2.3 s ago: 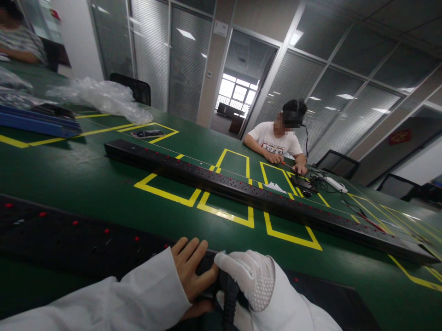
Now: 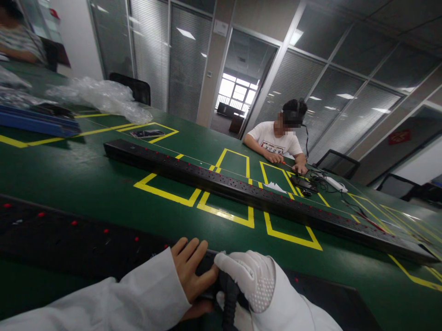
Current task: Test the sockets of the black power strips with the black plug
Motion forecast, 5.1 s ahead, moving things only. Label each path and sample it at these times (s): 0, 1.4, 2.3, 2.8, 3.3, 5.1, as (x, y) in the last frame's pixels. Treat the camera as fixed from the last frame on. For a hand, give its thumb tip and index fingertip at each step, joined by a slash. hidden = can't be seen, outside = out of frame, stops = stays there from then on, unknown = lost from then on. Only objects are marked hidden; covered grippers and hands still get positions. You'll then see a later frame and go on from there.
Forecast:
black plug with cord: (229, 287) (230, 288) (230, 288) (229, 288) (229, 287) (258, 265)
left hand: (212, 303)/(222, 261) (211, 305)/(222, 260) (213, 303)/(222, 260) (211, 305)/(222, 261) (212, 303)/(223, 259) (207, 297)/(228, 246)
right hand: (223, 296)/(217, 256) (225, 295)/(218, 255) (224, 296)/(218, 255) (224, 296)/(218, 256) (224, 296)/(218, 255) (254, 266)/(248, 248)

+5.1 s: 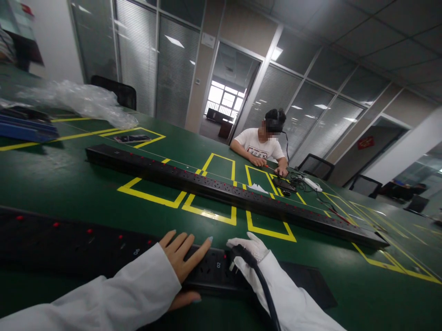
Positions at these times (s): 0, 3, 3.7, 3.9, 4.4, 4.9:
black plug with cord: (236, 255) hidden (233, 274) (233, 273) stops
left hand: (189, 287)/(210, 240) (218, 300)/(229, 254) (215, 297)/(227, 254) (208, 295)/(227, 255) (219, 298)/(227, 255) (222, 300)/(227, 255)

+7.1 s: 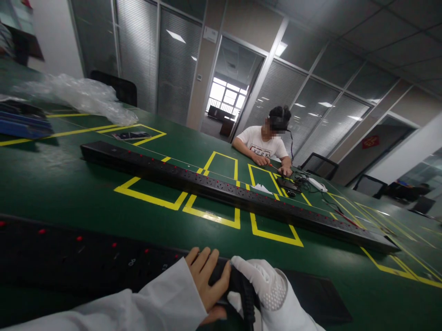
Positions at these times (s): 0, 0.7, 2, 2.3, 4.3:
black plug with cord: (240, 283) (243, 283) (241, 286) (241, 285) (268, 274)
left hand: (225, 315)/(230, 265) (225, 316)/(232, 266) (225, 316)/(233, 266) (225, 315)/(233, 266) (207, 299)/(227, 262)
right hand: (236, 291)/(235, 256) (239, 289)/(235, 263) (232, 294)/(232, 266) (232, 294)/(231, 266) (266, 279)/(263, 255)

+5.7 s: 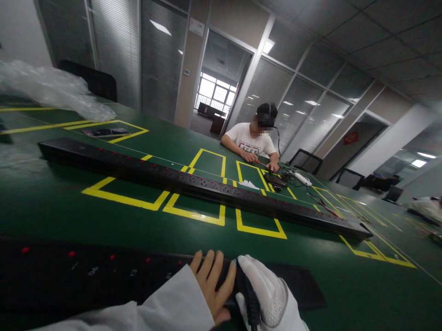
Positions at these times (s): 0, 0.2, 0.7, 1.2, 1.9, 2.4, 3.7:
black plug with cord: (244, 283) (244, 285) (244, 286) (244, 285) (244, 286) (243, 283) (255, 281)
right hand: (250, 295)/(245, 265) (240, 296)/(240, 259) (235, 299)/(236, 265) (237, 297)/(236, 266) (238, 297)/(236, 269) (240, 295)/(238, 266) (252, 284)/(247, 258)

